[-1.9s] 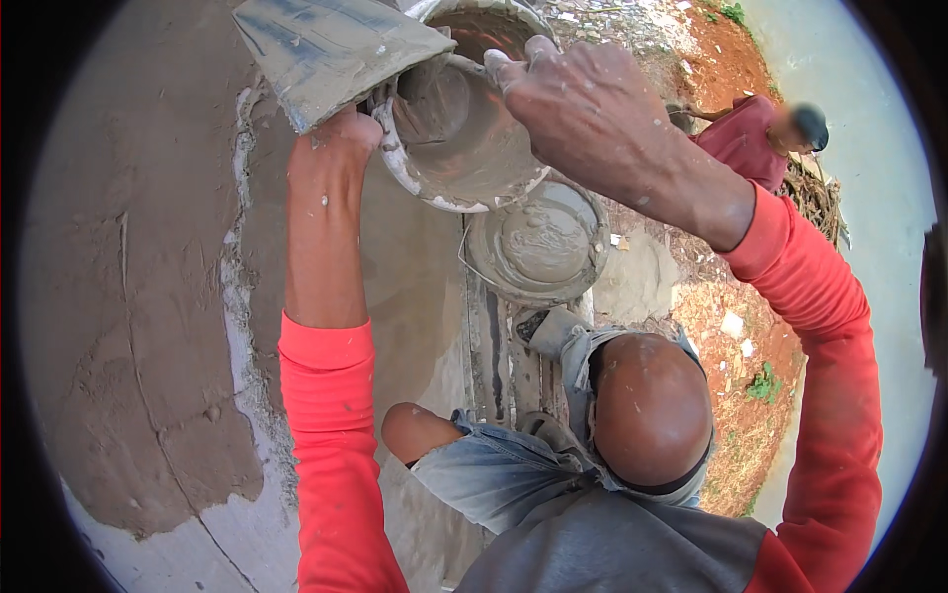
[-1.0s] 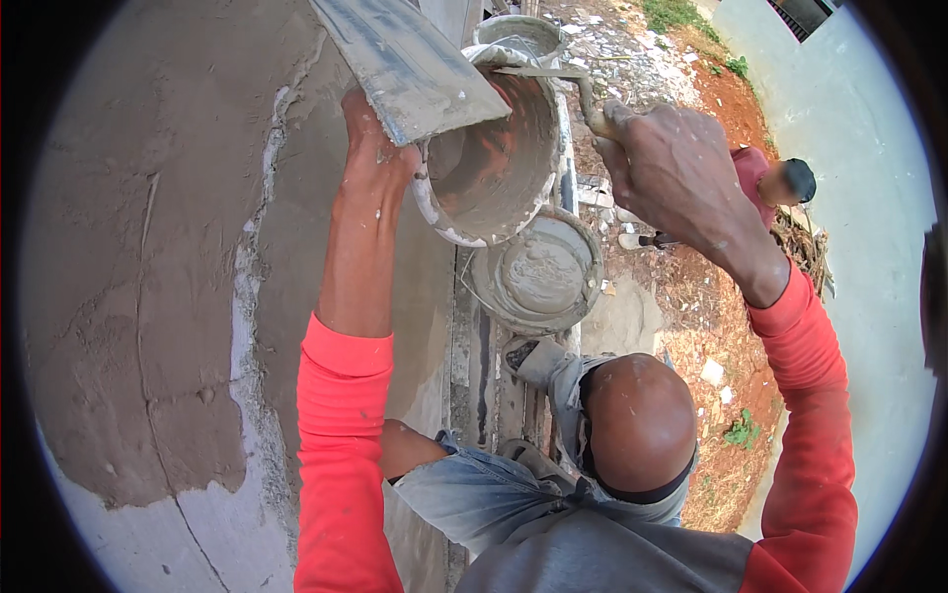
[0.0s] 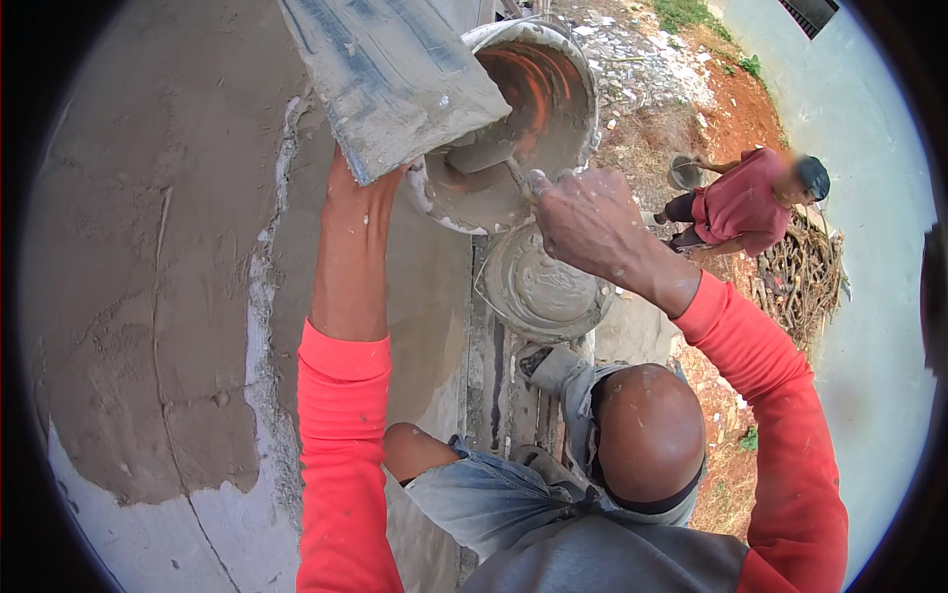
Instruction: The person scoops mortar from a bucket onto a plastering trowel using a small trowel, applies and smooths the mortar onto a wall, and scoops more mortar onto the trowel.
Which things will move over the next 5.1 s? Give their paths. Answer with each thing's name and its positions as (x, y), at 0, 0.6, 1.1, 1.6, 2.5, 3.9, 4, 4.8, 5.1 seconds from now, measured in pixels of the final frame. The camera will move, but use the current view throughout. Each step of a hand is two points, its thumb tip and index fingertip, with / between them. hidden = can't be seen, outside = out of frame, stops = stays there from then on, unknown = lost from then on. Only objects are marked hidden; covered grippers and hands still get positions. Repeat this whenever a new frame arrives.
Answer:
small wooden-handled trowel: (492, 157) (507, 166) (528, 86) (529, 151) (559, 135) (592, 292) (597, 295) (608, 259) (603, 152)
right hand: (546, 207)/(549, 182) (546, 212)/(546, 184) (576, 165)/(576, 149) (562, 211)/(569, 196) (570, 183)/(588, 177) (624, 339)/(627, 318) (627, 340)/(632, 318) (636, 312)/(644, 291) (610, 203)/(625, 197)

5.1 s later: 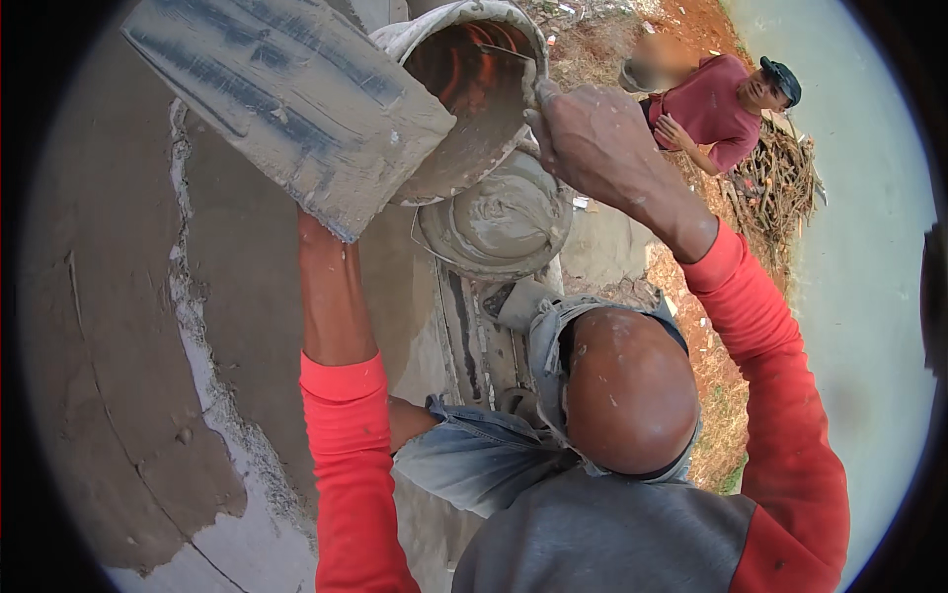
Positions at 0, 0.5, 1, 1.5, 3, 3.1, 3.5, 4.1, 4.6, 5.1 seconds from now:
large rectangular plastering trowel: hidden hidden hidden hidden hidden hidden (247, 140) (263, 114) (266, 110) (254, 101)
small wooden-handled trowel: (518, 62) (499, 180) (461, 187) (572, 180) (543, 118) (520, 97) (512, 94) (534, 63) (448, 50) (427, 137)
right hand: (537, 119)/(555, 110) (534, 182)/(545, 218) (518, 171)/(488, 213) (596, 248)/(598, 228) (598, 210)/(588, 193) (574, 184)/(568, 169) (539, 131)/(563, 131) (589, 147)/(593, 138) (567, 166)/(569, 158) (484, 180)/(491, 181)

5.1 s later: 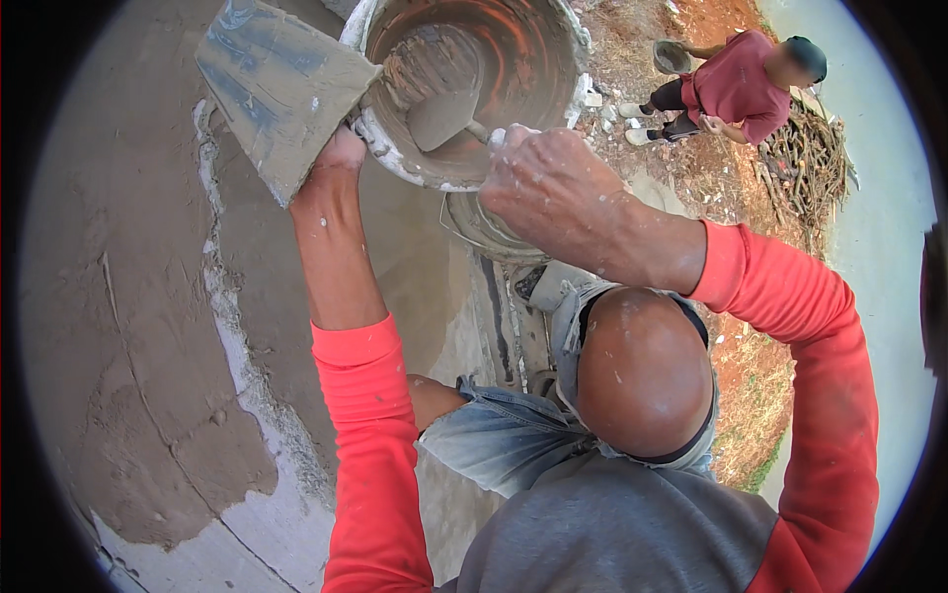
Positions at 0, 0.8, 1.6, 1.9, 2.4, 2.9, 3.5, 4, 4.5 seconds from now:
large rectangular plastering trowel: (281, 92) (260, 92) (303, 89) (307, 94) (298, 97) (308, 100) hidden hidden hidden
small wooden-handled trowel: (453, 119) (441, 49) (455, 33) (472, 65) (469, 81) (465, 45) (475, 114) (477, 159) (596, 195)
mortar-stained bucket with orange interior: (467, 82) (444, 69) (458, 73) (470, 81) (466, 82) (467, 91) hidden hidden hidden
left hand: (290, 63)/(298, 47) (271, 64)/(284, 46) (360, 80)/(341, 52) (363, 74)/(339, 48) (357, 69)/(332, 42) (372, 81)/(351, 45) unknown
right hand: (512, 160)/(519, 160) (510, 104)/(518, 94) (516, 80)/(522, 70) (519, 121)/(532, 109) (534, 123)/(543, 117) (528, 109)/(535, 106) (524, 112)/(556, 104) (547, 164)/(535, 191) (634, 237)/(630, 213)

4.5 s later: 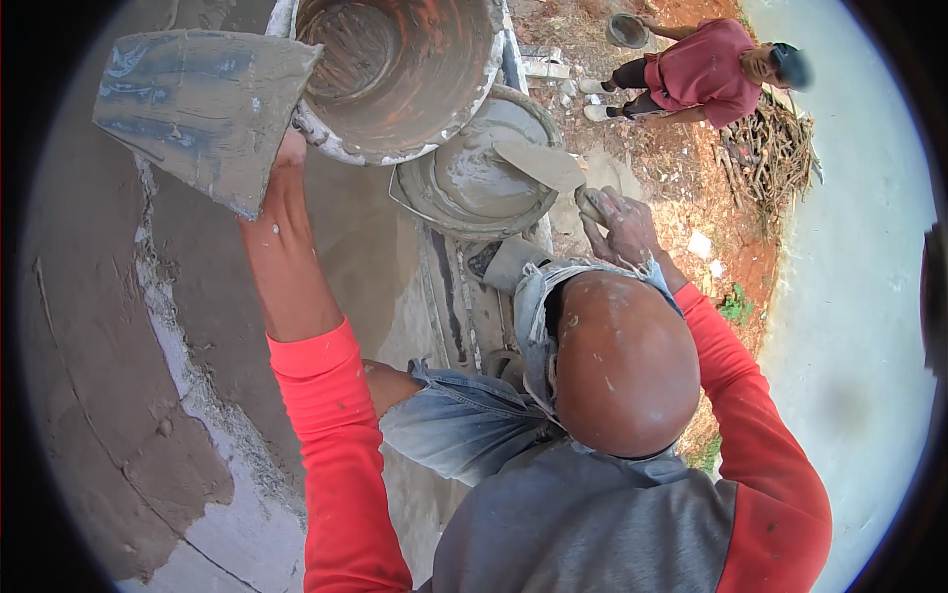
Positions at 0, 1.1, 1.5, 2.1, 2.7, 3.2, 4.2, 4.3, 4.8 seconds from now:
large rectangular plastering trowel: hidden (260, 96) (257, 171) (364, 312) (383, 260) (386, 248) (387, 252) (391, 248) (385, 255)
small wooden-handled trowel: (552, 170) (668, 66) (733, 68) (731, 73) (526, 90) (528, 183) (511, 158) (524, 135) (535, 196)
mortar-stained bucket with orange interior: hidden (485, 58) (616, 68) (632, 80) (525, 33) (525, 33) hidden hidden hidden
right hand: (592, 215)/(589, 189) (646, 100)/(643, 82) (702, 59)/(706, 53) (692, 87)/(698, 92) (580, 108)/(584, 100) (531, 167)/(561, 163) (554, 152)/(586, 150) (565, 135)/(585, 120) (548, 175)/(568, 182)

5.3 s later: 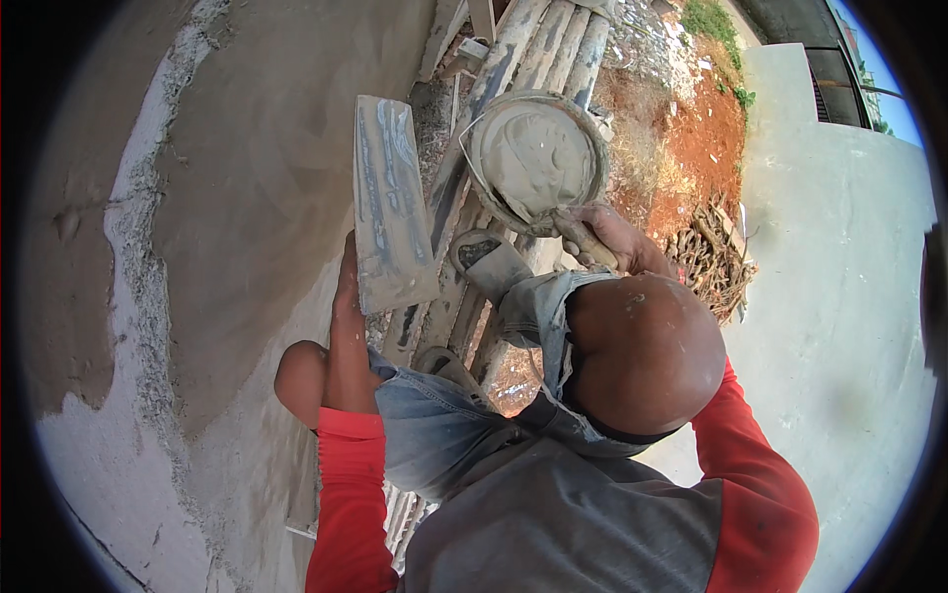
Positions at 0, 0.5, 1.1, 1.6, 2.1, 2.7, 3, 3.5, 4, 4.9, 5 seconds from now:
large rectangular plastering trowel: (393, 205) (396, 199) (393, 205) (394, 203) (476, 161) (455, 178) (452, 186) (462, 169) (540, 137) (433, 139) (424, 141)
small wooden-handled trowel: (545, 219) (599, 183) (587, 185) (571, 174) (585, 187) (584, 158) (580, 187) (576, 163) (602, 103) (588, 192) (585, 190)
left hand: (358, 218)/(377, 211) (358, 217)/(384, 211) (354, 229)/(379, 217) (365, 228)/(389, 218) (450, 163)/(474, 151) (423, 191)/(450, 181) (421, 200)/(454, 185) (450, 179)/(478, 169) (528, 134)/(566, 123) (408, 156)/(440, 118) (394, 159)/(425, 119)
right hand: (566, 200)/(557, 223) (646, 195)/(641, 215) (595, 193)/(603, 190) (606, 221)/(609, 221) (614, 231)/(625, 240) (625, 203)/(636, 202) (592, 193)/(601, 196) (605, 209)/(605, 220) (654, 194)/(661, 181) (614, 219)/(609, 206) (608, 216)/(605, 203)

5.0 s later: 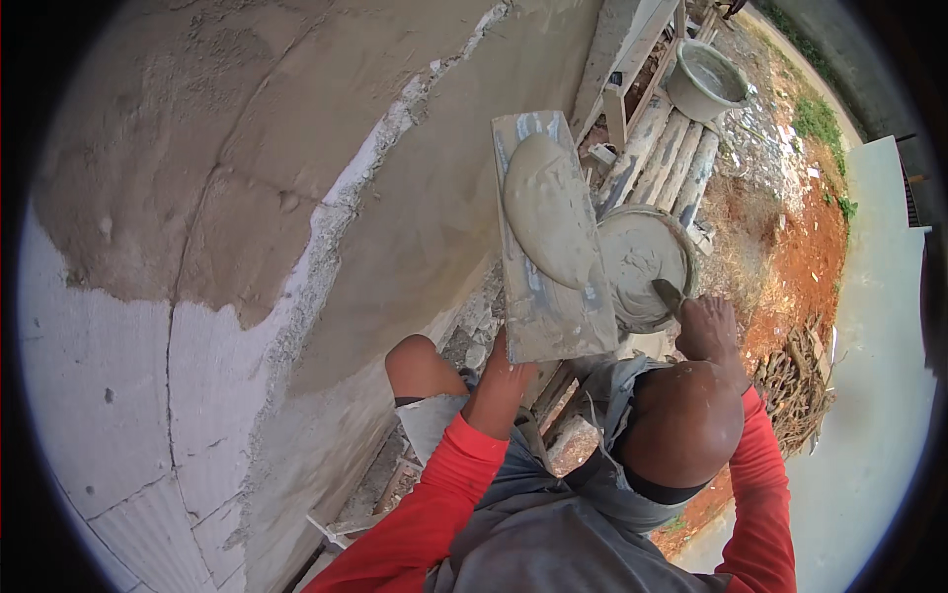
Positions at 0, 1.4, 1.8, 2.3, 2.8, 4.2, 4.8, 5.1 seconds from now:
large rectangular plastering trowel: (552, 237) (327, 231) hidden (359, 148) hidden outside outside (397, 91)
small wooden-handled trowel: (670, 298) hidden (678, 345) (678, 345) (678, 345) (678, 345) (678, 345) hidden
left hand: (529, 246)/(556, 219) (323, 300)/(331, 278) unknown
right hand: (685, 323)/(685, 311) (347, 211)/(346, 218) unknown

